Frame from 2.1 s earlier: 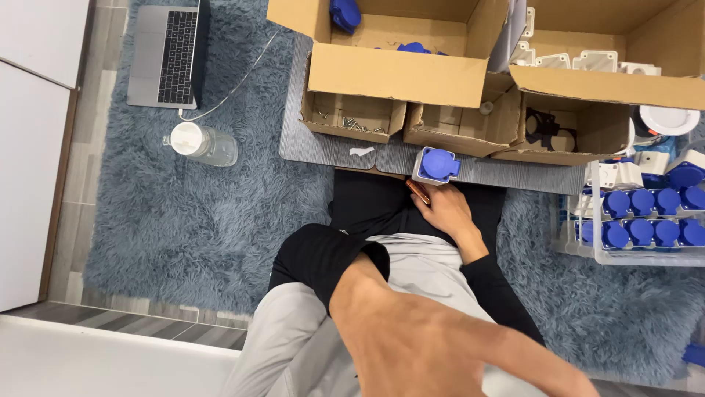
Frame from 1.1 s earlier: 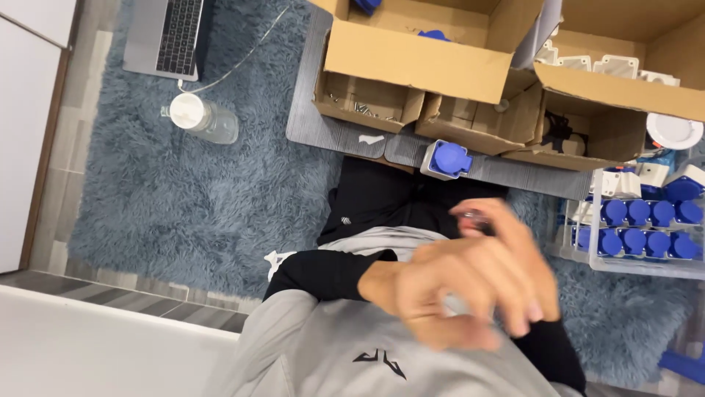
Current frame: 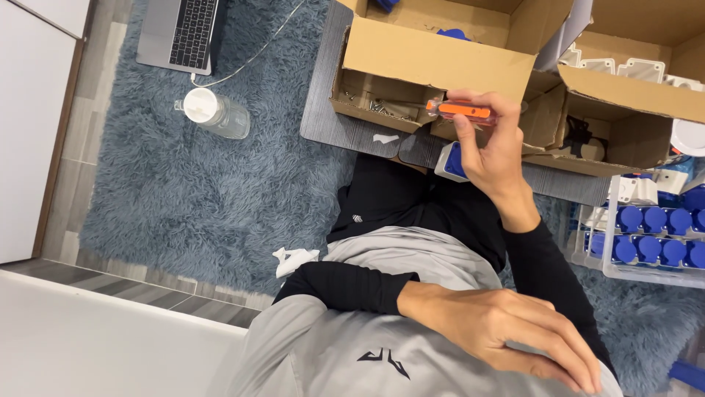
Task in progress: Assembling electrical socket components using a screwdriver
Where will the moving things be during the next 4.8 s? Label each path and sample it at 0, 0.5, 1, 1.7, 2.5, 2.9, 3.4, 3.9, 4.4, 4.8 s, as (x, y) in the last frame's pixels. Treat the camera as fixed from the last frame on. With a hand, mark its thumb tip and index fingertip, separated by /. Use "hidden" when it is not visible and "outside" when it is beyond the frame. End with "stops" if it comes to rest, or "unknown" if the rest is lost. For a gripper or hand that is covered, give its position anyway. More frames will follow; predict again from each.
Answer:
orange-handled screwdriver: (438, 108) (470, 109) (528, 122) (604, 166) (618, 170) (635, 176) (582, 164) (558, 163) (571, 162) (565, 160)
small metal screw: hidden (392, 100) (415, 100) (441, 125) (454, 144) (489, 181) hidden hidden hidden hidden
left hand: (559, 382)/(589, 384) (552, 379)/(577, 381) (410, 123)/(413, 112) (432, 127)/(441, 113) (442, 146)/(447, 140) (489, 191)/(499, 154) (469, 187)/(489, 168) (466, 183)/(491, 166) stops
right hand: (459, 117)/(475, 101) (498, 120)/(524, 103) (582, 137)/(611, 125) (697, 192)/outside outside outside/(683, 148) (600, 160)/(677, 123) (544, 157)/(623, 114) (567, 158)/(617, 112) (547, 162)/(607, 112)

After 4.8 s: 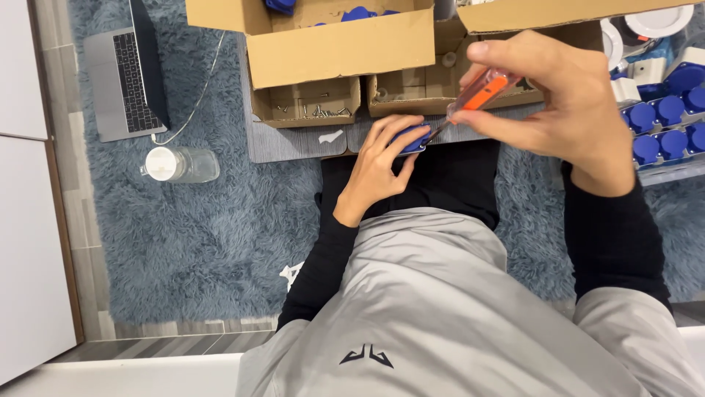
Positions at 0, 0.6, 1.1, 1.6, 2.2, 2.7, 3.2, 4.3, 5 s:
right hand: (451, 116)/(473, 50) (469, 102)/(470, 43) (442, 107)/(474, 50) (470, 132)/(464, 59) (428, 135)/(474, 53) (445, 114)/(464, 53) (443, 119)/(458, 61) (471, 119)/(454, 79) (431, 103)/(469, 62)

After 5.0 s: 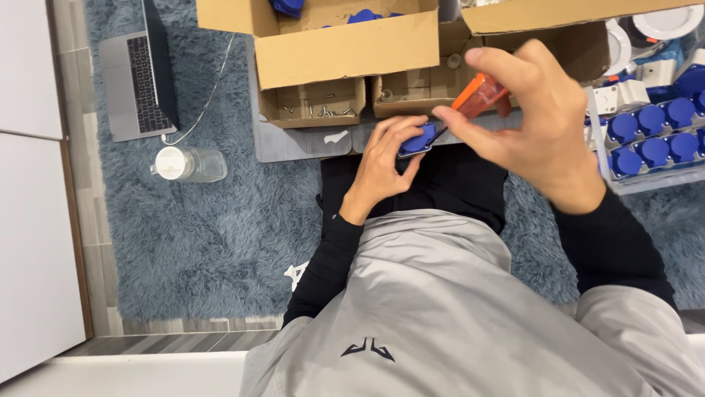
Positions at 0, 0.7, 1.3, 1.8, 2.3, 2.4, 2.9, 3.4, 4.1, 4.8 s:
orange-handled screwdriver: (460, 111) (450, 120) (420, 92) (377, 90) (432, 94) (451, 95) (484, 110) (499, 109) (502, 114) (472, 107)
white socket with blue cap: (418, 140) (415, 139) (413, 140) (402, 140) (400, 142) (400, 142) (400, 142) (400, 142) (400, 143) (406, 142)
small metal screw: hidden hidden hidden hidden (331, 103) (333, 105) (342, 126) (348, 131) (403, 163) (417, 148)
left hand: (421, 151)/(421, 131) (422, 150)/(422, 131) (409, 161)/(418, 129) (421, 152)/(401, 128) (361, 144)/(347, 131) (340, 138)/(328, 124) (348, 131)/(346, 119) (350, 134)/(349, 124) (407, 163)/(401, 136) (411, 160)/(407, 125)
right hand: (438, 101)/(476, 59) (441, 135)/(490, 73) (432, 91)/(488, 49) (383, 99)/(397, 72) (455, 95)/(504, 71) (481, 94)/(537, 75) (524, 104)/(590, 76) (547, 101)/(610, 63) (535, 91)/(611, 27) (484, 94)/(527, 35)

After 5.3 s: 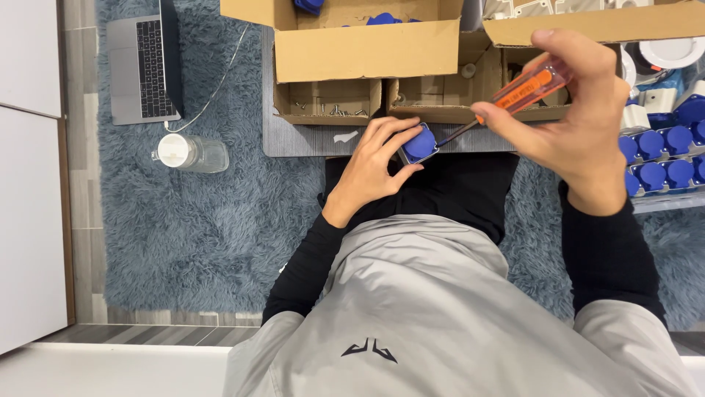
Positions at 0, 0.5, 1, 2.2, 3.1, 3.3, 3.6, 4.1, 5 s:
orange-handled screwdriver: (493, 109) (489, 111) (495, 108) (494, 108) (487, 113) (494, 113) (482, 114) stops
right hand: (475, 105)/(545, 41) (505, 122)/(524, 37) (461, 116)/(538, 50) (464, 103)/(538, 58) (470, 116)/(512, 58) (458, 119)/(524, 59) (475, 113)/(509, 61) (467, 116)/(505, 58) (467, 120)/(498, 56)

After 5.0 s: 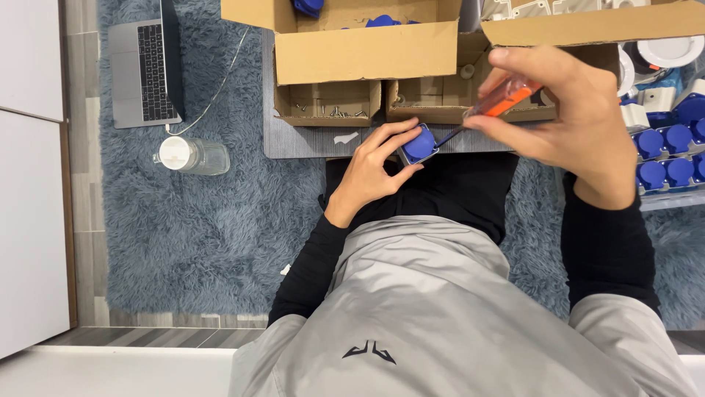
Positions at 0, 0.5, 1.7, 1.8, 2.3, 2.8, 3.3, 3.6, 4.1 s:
orange-handled screwdriver: (478, 114) (476, 117) (475, 117) (476, 118) (475, 126) (471, 115) (471, 107) (497, 97) (379, 96)
left hand: (421, 164)/(421, 129) (421, 164)/(421, 129) (421, 165)/(420, 129) (421, 165)/(420, 129) (421, 165)/(421, 130) (422, 166)/(420, 130) (431, 164)/(415, 131) (433, 165)/(417, 132) (432, 149)/(417, 129)
right hand: (466, 120)/(496, 57) (488, 126)/(488, 59) (471, 132)/(488, 65) (463, 124)/(494, 61) (498, 127)/(484, 82) (463, 129)/(494, 62) (459, 103)/(503, 47) (533, 84)/(617, 27) (394, 100)/(419, 80)

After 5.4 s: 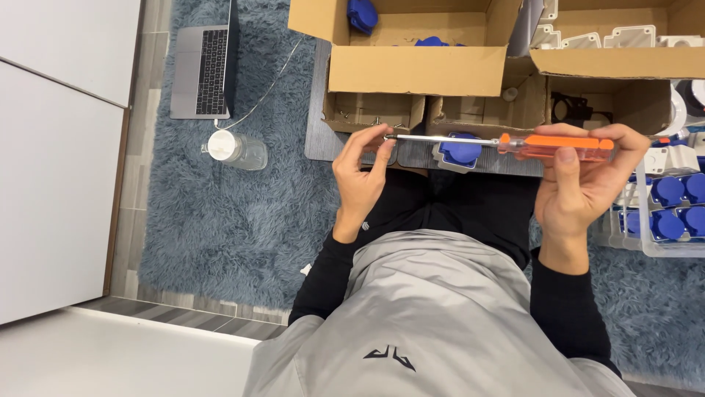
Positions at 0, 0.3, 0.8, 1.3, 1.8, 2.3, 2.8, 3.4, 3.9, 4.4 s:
orange-handled screwdriver: (508, 143) (521, 145) (568, 155) (571, 147) (570, 127) (558, 117) (561, 114) (557, 109) (556, 113) (552, 117)
small metal screw: (389, 137) (397, 142) (448, 173) (499, 179) (503, 152) (505, 150) hidden hidden hidden hidden
left hand: (390, 141)/(386, 127) (396, 145)/(396, 137) (446, 176)/(445, 175) (455, 171)/(465, 142) (468, 176)/(467, 142) (475, 177)/(472, 141) stops
right hand: (568, 143)/(597, 138) (583, 140)/(614, 135) (637, 144)/(685, 111) (607, 131)/(657, 91) (610, 110)/(664, 70) (564, 110)/(621, 53) (523, 110)/(611, 46) (535, 104)/(605, 34) (506, 112)/(601, 48) (552, 123)/(594, 54)

